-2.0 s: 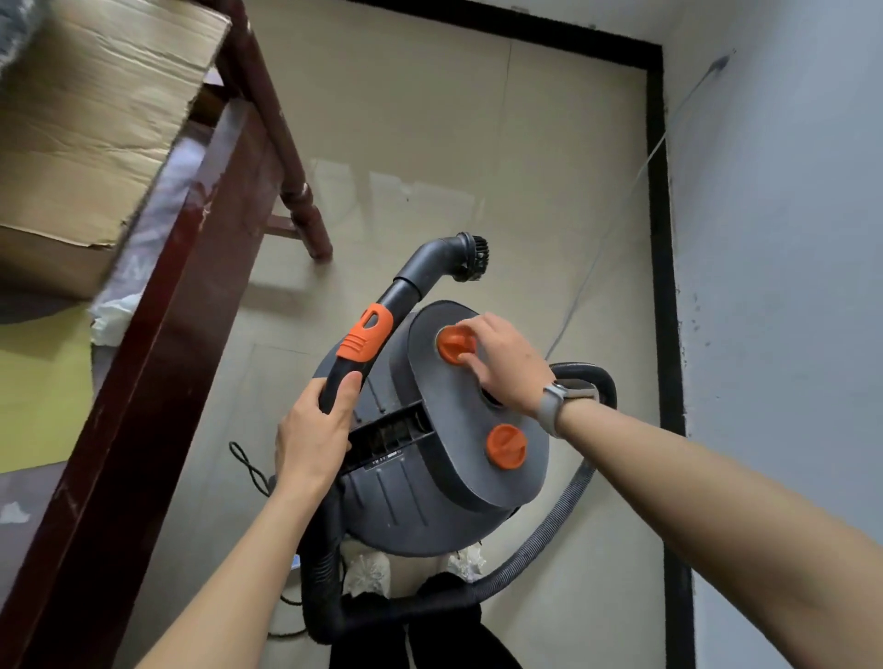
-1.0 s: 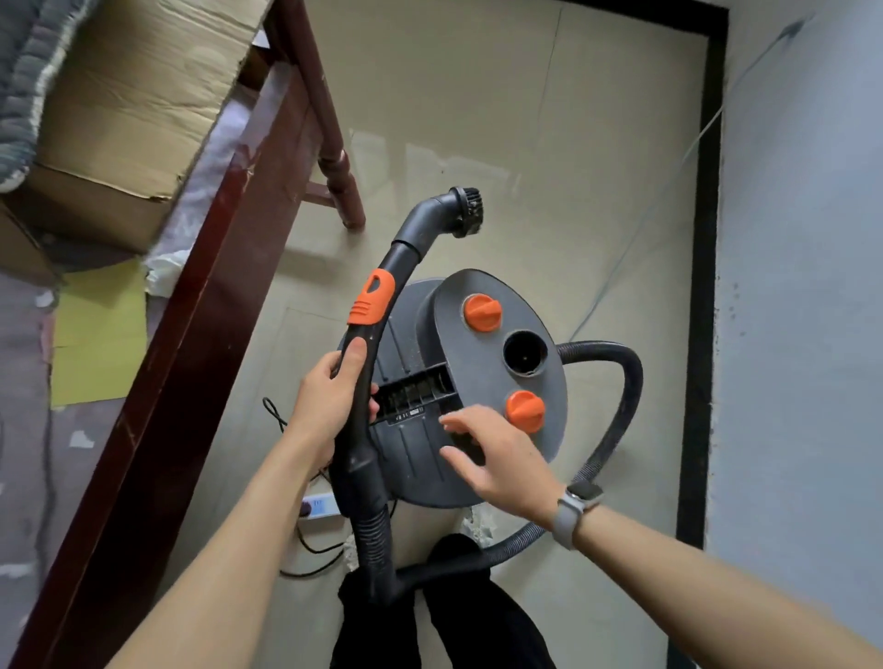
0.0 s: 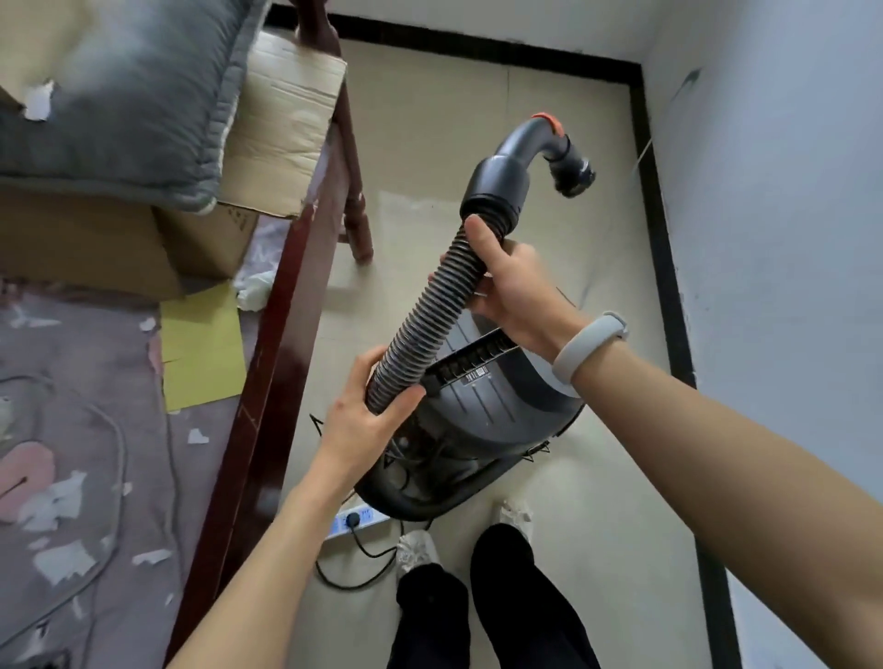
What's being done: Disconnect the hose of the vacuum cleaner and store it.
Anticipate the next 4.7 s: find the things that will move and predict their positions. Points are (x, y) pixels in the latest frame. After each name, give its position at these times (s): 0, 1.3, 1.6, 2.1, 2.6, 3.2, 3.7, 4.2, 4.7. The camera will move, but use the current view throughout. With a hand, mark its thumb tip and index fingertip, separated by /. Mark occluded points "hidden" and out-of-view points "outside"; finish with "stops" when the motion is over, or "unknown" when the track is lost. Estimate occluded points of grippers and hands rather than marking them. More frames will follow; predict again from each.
black ribbed vacuum hose with brush nozzle: (418, 338) (543, 112) (556, 203) (558, 267) (524, 250) (523, 241) (460, 324) (455, 307) (419, 350)
left hand: (423, 390)/(405, 355) (497, 134)/(483, 89) (545, 212)/(517, 188) (558, 278)/(546, 250) (504, 271)/(487, 257) (485, 344)/(455, 322) (423, 367)/(391, 332) (458, 349)/(447, 332) (453, 288)/(449, 267)
right hand: (461, 223)/(452, 249) (625, 132)/(632, 116) (635, 240)/(625, 205) (598, 315)/(601, 303) (591, 288)/(591, 282) (601, 289)/(608, 276) (544, 343)/(538, 309) (551, 336)/(559, 295) (407, 442)/(411, 417)

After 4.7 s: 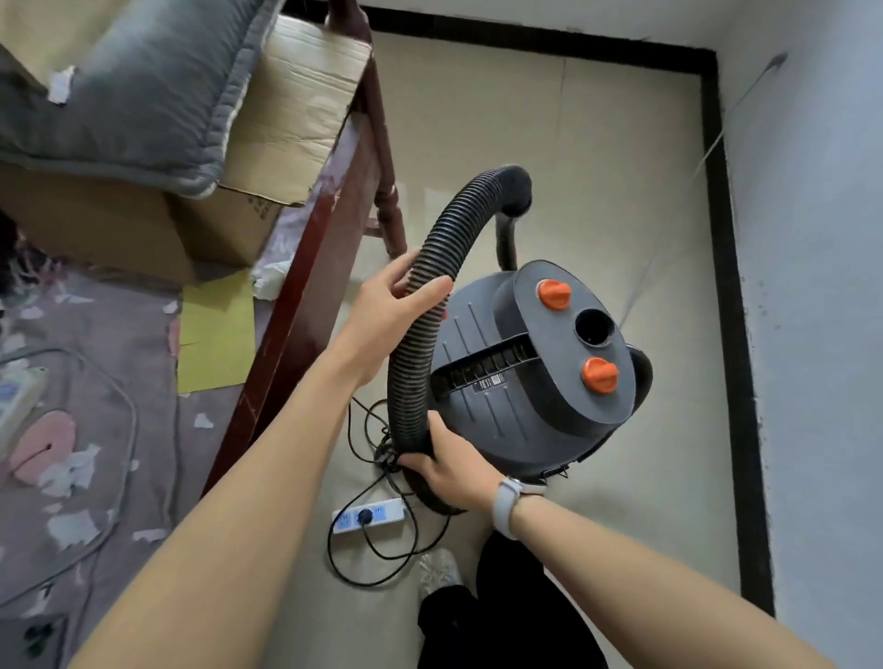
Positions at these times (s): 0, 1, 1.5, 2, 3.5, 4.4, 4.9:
black ribbed vacuum hose with brush nozzle: (414, 352) (416, 366) (421, 365) (412, 363) (437, 276) (504, 255) (520, 265)
left hand: (450, 286)/(448, 261) (404, 381)/(402, 337) (409, 368)/(392, 333) (405, 374)/(386, 342) (472, 248)/(476, 208) (521, 228)/(489, 229) (540, 232)/(506, 231)
right hand: (398, 450)/(407, 423) (415, 427)/(409, 401) (431, 440)/(415, 423) (422, 440)/(402, 405) (504, 212)/(496, 195) (589, 222)/(596, 189) (607, 230)/(620, 215)

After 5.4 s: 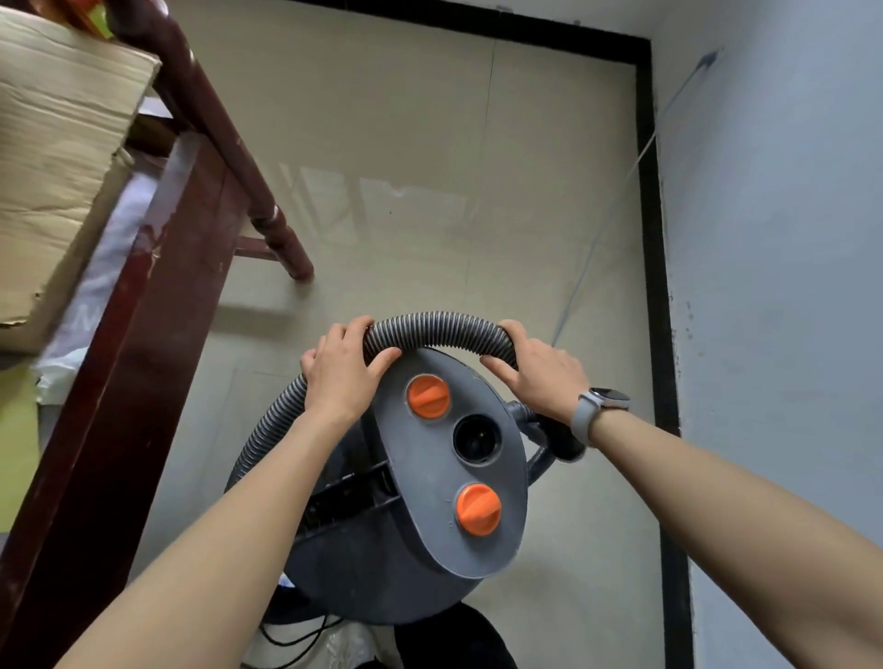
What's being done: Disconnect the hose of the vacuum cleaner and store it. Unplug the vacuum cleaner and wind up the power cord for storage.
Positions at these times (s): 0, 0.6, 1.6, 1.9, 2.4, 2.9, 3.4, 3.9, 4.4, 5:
black ribbed vacuum hose with brush nozzle: (407, 330) (351, 356) (323, 452) (316, 406) (320, 392) (313, 381) stops
black power cord with plug: (297, 637) (297, 637) (297, 637) (297, 637) (297, 637) (297, 637) (297, 637) (297, 637) (253, 615) (250, 649)
white and blue power strip: (267, 595) (267, 595) (267, 595) (267, 595) (267, 595) (267, 595) (267, 595) (267, 595) (273, 619) (275, 632)
left hand: (392, 343)/(368, 320) (324, 393)/(306, 363) (266, 547)/(246, 520) (268, 542)/(241, 515) (267, 525)/(256, 503) (262, 573)/(237, 532) outside (245, 637)/(232, 608) (282, 608)/(271, 579) (283, 605)/(279, 587)
right hand: (482, 352)/(497, 325) (380, 354)/(377, 310) (248, 461)/(222, 467) (249, 531)/(225, 495) (249, 521)/(235, 476) (310, 596)/(285, 549) outside (275, 616)/(266, 597) (273, 606)/(285, 595) (277, 605)/(292, 619)

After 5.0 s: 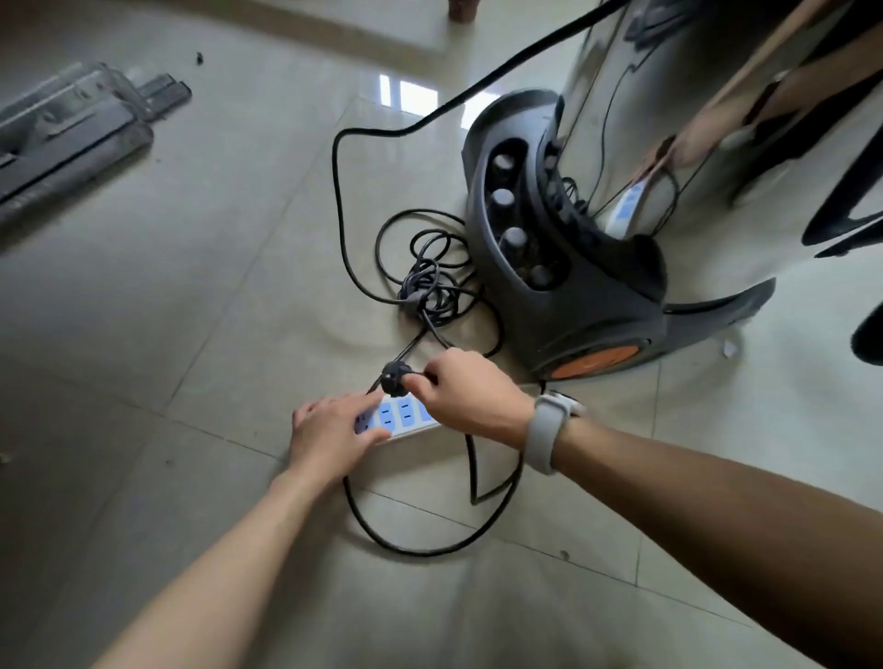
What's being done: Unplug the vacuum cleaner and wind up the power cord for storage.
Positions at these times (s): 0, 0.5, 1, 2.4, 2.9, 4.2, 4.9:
black power cord with plug: (430, 290) (423, 292) hidden hidden hidden hidden outside
left hand: (385, 425)/(379, 399) (269, 427)/(300, 414) unknown
right hand: (405, 374)/(439, 398) (515, 420)/(528, 424) unknown

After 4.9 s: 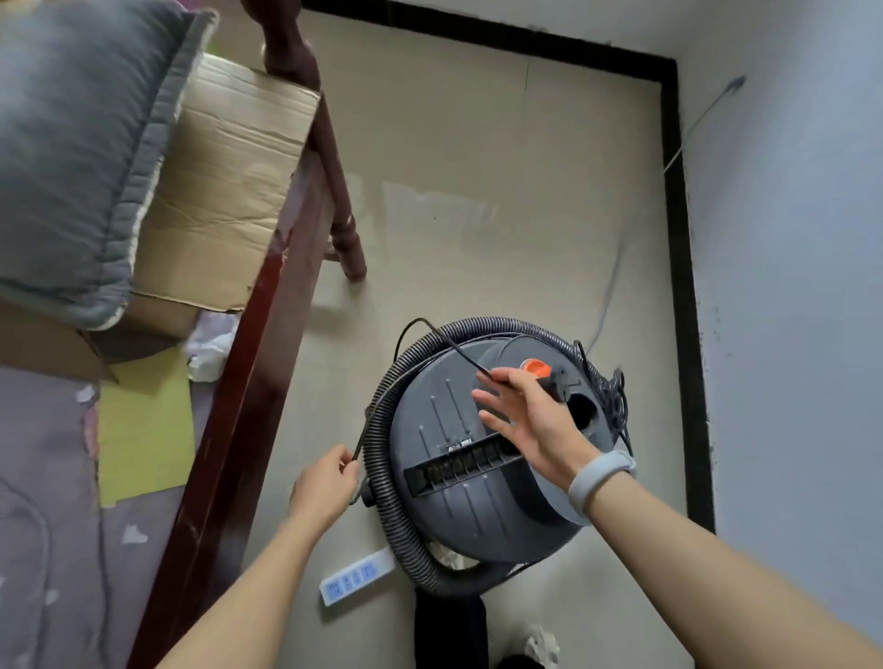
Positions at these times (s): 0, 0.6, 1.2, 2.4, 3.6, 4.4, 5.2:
black power cord with plug: (428, 324) (424, 415) (449, 449) (429, 571) (791, 662) (647, 398) (654, 394)
left hand: (352, 458)/(352, 470) (345, 466)/(346, 456) (356, 458)/(371, 477) (362, 528)/(361, 528) (755, 667)/outside (537, 404)/(510, 358) (542, 404)/(508, 363)
right hand: (500, 370)/(492, 371) (510, 443)/(493, 437) (536, 474)/(521, 469) (476, 509)/(478, 552) (765, 563)/(739, 583) (621, 343)/(603, 338) (650, 351)/(632, 353)

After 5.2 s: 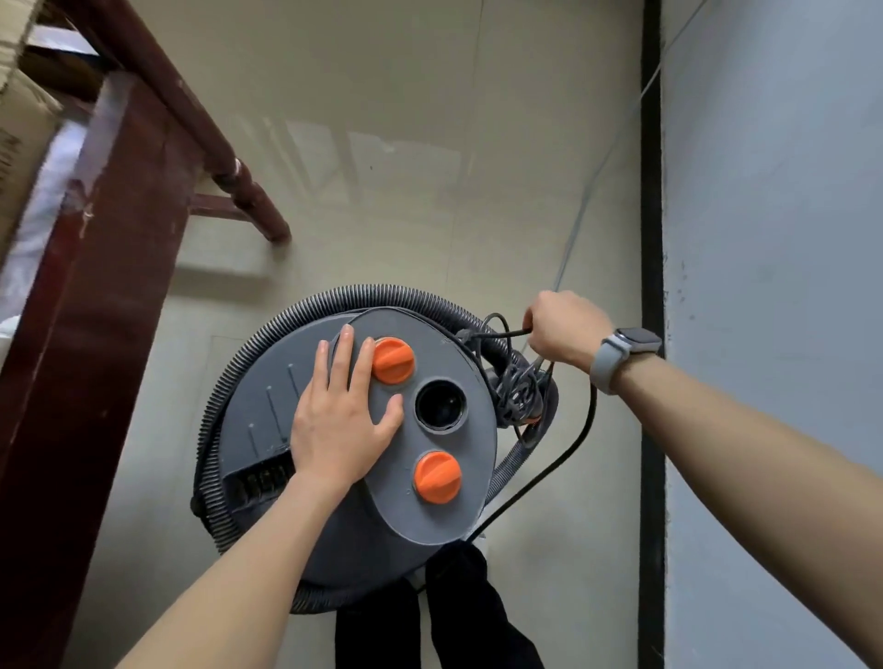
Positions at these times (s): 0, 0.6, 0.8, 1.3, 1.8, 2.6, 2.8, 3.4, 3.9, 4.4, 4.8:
gray canister vacuum cleaner: (359, 448) (359, 448) (359, 448) (366, 445) (368, 433) (420, 237) (433, 200) (409, 35) outside outside outside
black ribbed vacuum hose with brush nozzle: (241, 359) (241, 359) (241, 359) (241, 359) (241, 359) (287, 273) (298, 212) (295, 117) (216, 58) (146, 14) outside
black power cord with plug: (517, 383) (518, 387) (507, 403) (507, 403) (507, 403) (496, 111) (484, 55) outside outside outside outside
left hand: (395, 395)/(365, 342) (395, 396)/(366, 342) (396, 394)/(366, 340) (360, 448)/(320, 407) (342, 455)/(321, 415) (409, 237)/(369, 181) (399, 194)/(374, 127) (377, 15)/outside outside outside outside
right hand: (543, 323)/(528, 326) (496, 315)/(478, 294) (494, 341)/(482, 314) (411, 417)/(410, 356) (403, 490)/(395, 414) (441, 290)/(489, 215) (442, 247)/(493, 170) (430, 37)/outside outside outside outside

